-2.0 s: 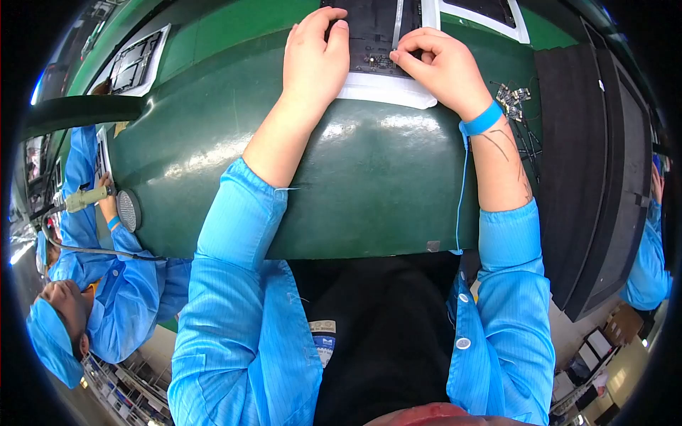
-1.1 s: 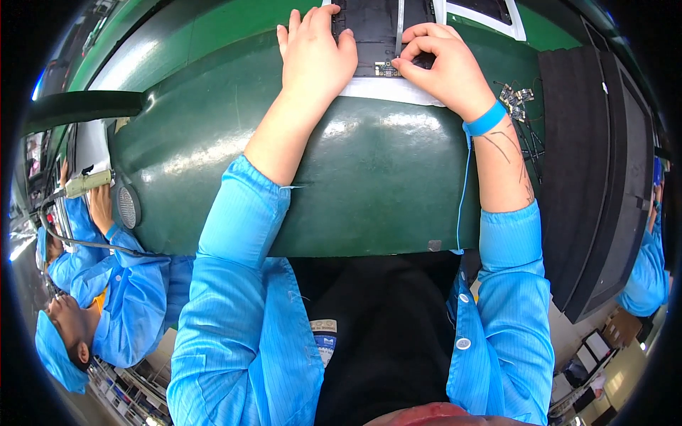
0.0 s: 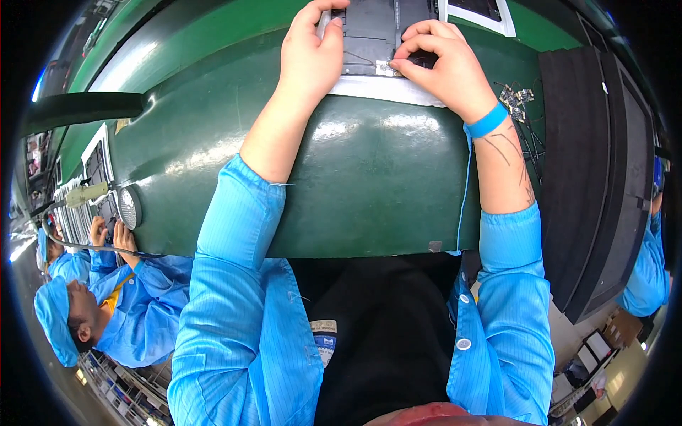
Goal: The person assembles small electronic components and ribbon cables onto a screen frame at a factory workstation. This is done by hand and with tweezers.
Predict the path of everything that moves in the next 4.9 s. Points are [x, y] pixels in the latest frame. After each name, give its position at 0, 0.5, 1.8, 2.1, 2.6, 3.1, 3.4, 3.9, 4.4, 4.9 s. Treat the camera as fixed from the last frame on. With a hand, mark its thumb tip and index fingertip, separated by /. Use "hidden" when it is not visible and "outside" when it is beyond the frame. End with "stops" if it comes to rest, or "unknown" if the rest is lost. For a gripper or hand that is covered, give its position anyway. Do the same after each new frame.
black screen frame on white foam sheet: [384, 30] [386, 20] outside outside [281, 8] stops
black screen frame on white foam sheet: [475, 5] [475, 5] [475, 5] [475, 5] outside [416, 12] [406, 19] [401, 32] [389, 43] [390, 44]
left hand: [337, 17]/[343, 1] [328, 18]/[338, 9] [299, 14]/[281, 2] [300, 15]/[274, 2] [344, 23]/[342, 10] [374, 47]/[381, 29] [377, 54]/[378, 48] [376, 74]/[374, 74] [384, 76]/[370, 79] [390, 80]/[376, 81]
right hand: [400, 64]/[404, 54] [403, 55]/[407, 48] [440, 32]/[467, 13] [438, 32]/[462, 10] [432, 32]/[439, 16] [424, 57]/[422, 51] [443, 40]/[444, 32] [511, 103]/[516, 94] [482, 115]/[487, 99] [491, 62]/[502, 59]

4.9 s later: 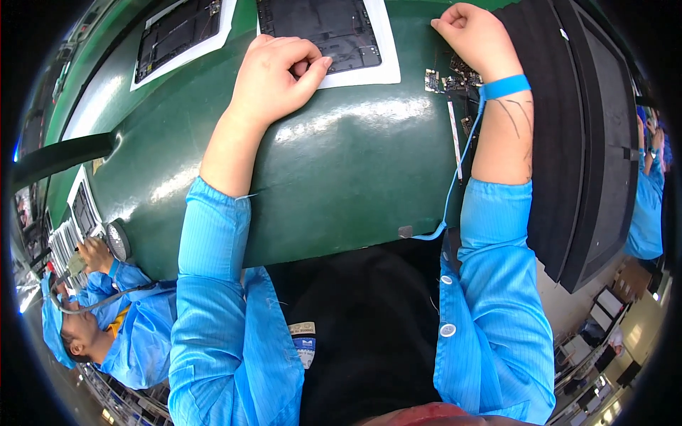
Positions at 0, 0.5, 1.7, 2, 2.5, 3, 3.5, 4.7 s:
small circuit board with ribbon cable: [435, 81] [436, 76] [381, 13] [349, 37] [330, 41] [328, 39] [319, 41] [338, 43]
left hand: [326, 63]/[313, 67] [341, 78]/[340, 60] [345, 62]/[344, 54] [338, 52]/[331, 42] [335, 53]/[329, 54] [321, 42]/[315, 41] [314, 39]/[313, 32] [328, 43]/[327, 38]
right hand: [435, 25]/[448, 21] [434, 81]/[441, 63] [398, 16]/[388, 9] [366, 32]/[354, 33] [340, 43]/[325, 18] [360, 50]/[372, 43] [356, 47]/[360, 41] [350, 42]/[348, 40]

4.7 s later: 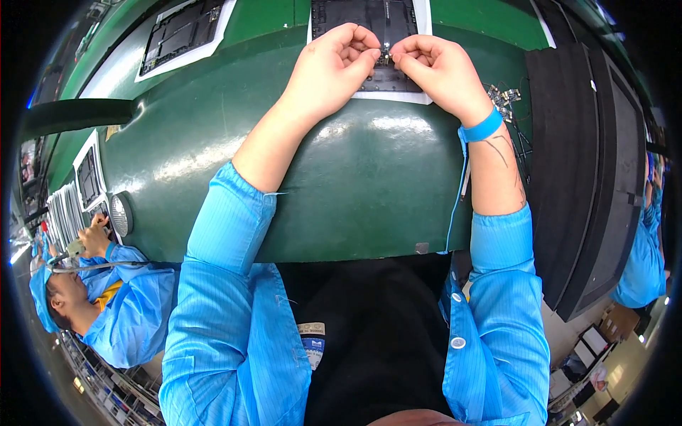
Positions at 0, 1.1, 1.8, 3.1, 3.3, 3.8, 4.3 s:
black screen frame on white foam sheet: [364, 36] [364, 36] [364, 36] [364, 36] [364, 36] [364, 44] [354, 45]
small circuit board with ribbon cable: [384, 55] [383, 57] [384, 60] [387, 61] [378, 62] [365, 83] [355, 85]
left hand: [377, 54]/[376, 49] [373, 56]/[373, 50] [378, 58]/[376, 51] [381, 63]/[377, 58] [366, 47]/[369, 43] [352, 28]/[364, 36] [344, 28]/[355, 36]
right hand: [396, 57]/[394, 54] [394, 63]/[392, 57] [397, 65]/[394, 59] [393, 62]/[392, 59] [390, 64]/[393, 63] [378, 74]/[386, 71] [368, 79]/[377, 69]

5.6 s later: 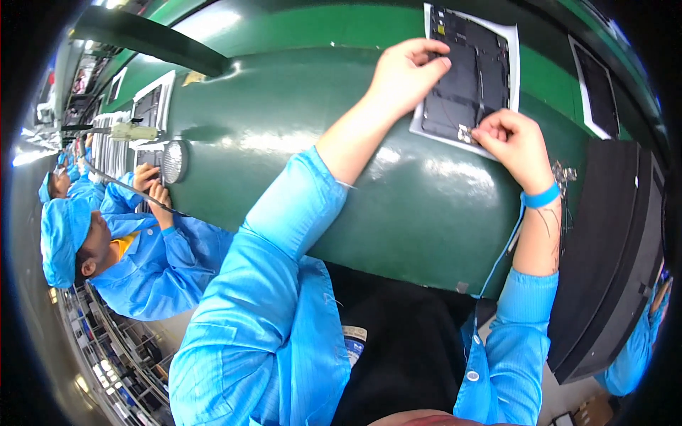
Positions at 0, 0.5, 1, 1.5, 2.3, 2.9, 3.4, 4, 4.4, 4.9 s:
black screen frame on white foam sheet: [467, 77] [462, 77] [441, 43] [415, 24] [432, 33] stops
small circuit board with ribbon cable: [466, 133] [466, 137] [482, 79] [472, 37] [472, 40] [472, 40] [472, 40] hidden hidden hidden
small circuit board with ribbon cable: hidden hidden hidden hidden hidden [548, 179] [548, 157] [491, 116] [485, 125] [484, 125]
left hand: [449, 65]/[448, 54] [429, 66]/[442, 65] [414, 45]/[419, 40] [428, 53]/[424, 36] [465, 96]/[470, 93] [464, 97]/[468, 94] [464, 98]/[469, 94] [482, 115]/[482, 107] [479, 121]/[478, 115] [479, 123]/[481, 119]
right hand: [479, 136]/[485, 134] [488, 139]/[493, 139] [518, 109]/[518, 103] [502, 121]/[501, 116] [505, 127]/[505, 122] [548, 188]/[552, 171] [548, 161]/[546, 155] [499, 113]/[488, 110] [514, 110]/[502, 103] [537, 104]/[533, 95]

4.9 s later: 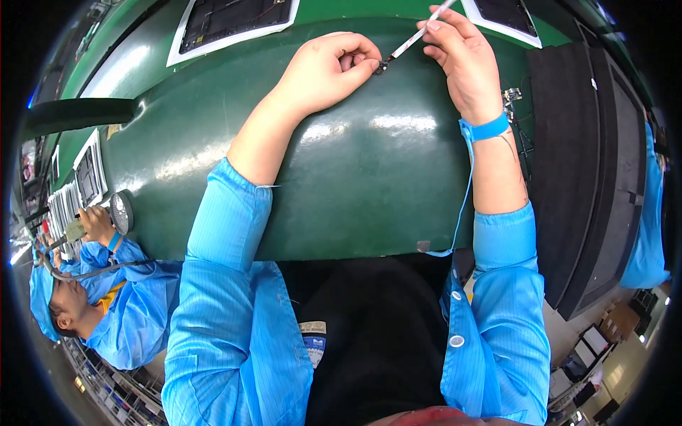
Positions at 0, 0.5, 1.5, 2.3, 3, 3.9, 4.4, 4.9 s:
small circuit board with ribbon cable: [380, 67] [367, 50] [358, 31] [375, 43] [375, 48] [376, 52] [371, 48] [330, 29]
left hand: [374, 67]/[376, 61] [368, 50]/[368, 47] [358, 36]/[358, 26] [366, 46]/[362, 41] [369, 54]/[373, 41] [371, 62]/[373, 47] [364, 51]/[364, 44] [318, 17]/[322, 15]
right hand: [435, 22]/[430, 15] [483, 17]/[462, 5] [485, 24]/[465, 17] [384, 59]/[382, 54] [383, 59]/[380, 56] [385, 59]/[382, 53] [380, 57]/[378, 54] [413, 36]/[423, 22]

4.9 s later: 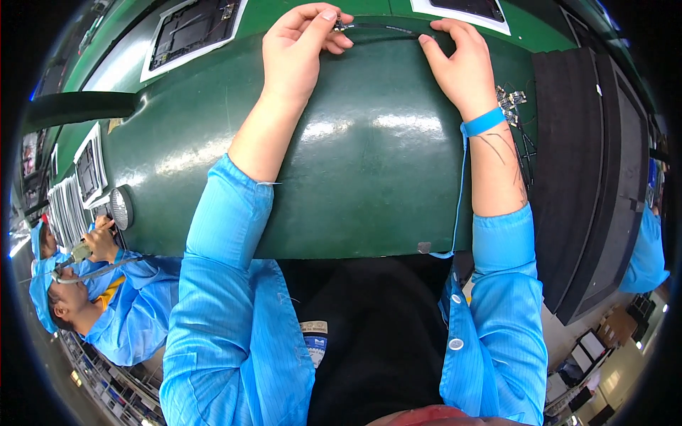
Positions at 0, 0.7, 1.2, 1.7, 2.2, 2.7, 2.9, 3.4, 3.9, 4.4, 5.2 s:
black screen frame on white foam sheet: [468, 5] outside outside [364, 11] [362, 21] stops
small circuit board with ribbon cable: [340, 24] [329, 8] [329, 11] [351, 19] [367, 37] [369, 40] [374, 41] [385, 44] [386, 46] stops
left hand: [328, 12]/[332, 9] [325, 6]/outside [326, 10]/[316, 5] [349, 26]/[336, 14] [365, 39]/[357, 31] [372, 40]/[362, 32] [373, 41]/[364, 33] [374, 42]/[367, 35] [377, 43]/[368, 36] [378, 45]/[369, 39] [378, 48]/[365, 42]
right hand: [426, 35]/[436, 21] [428, 27]/[455, 10] [398, 56]/[407, 15] [380, 105]/[366, 80] [412, 46]/[418, 42] [409, 44]/[417, 45] [409, 47]/[417, 45] [400, 49]/[400, 43] [398, 53]/[396, 46] stops

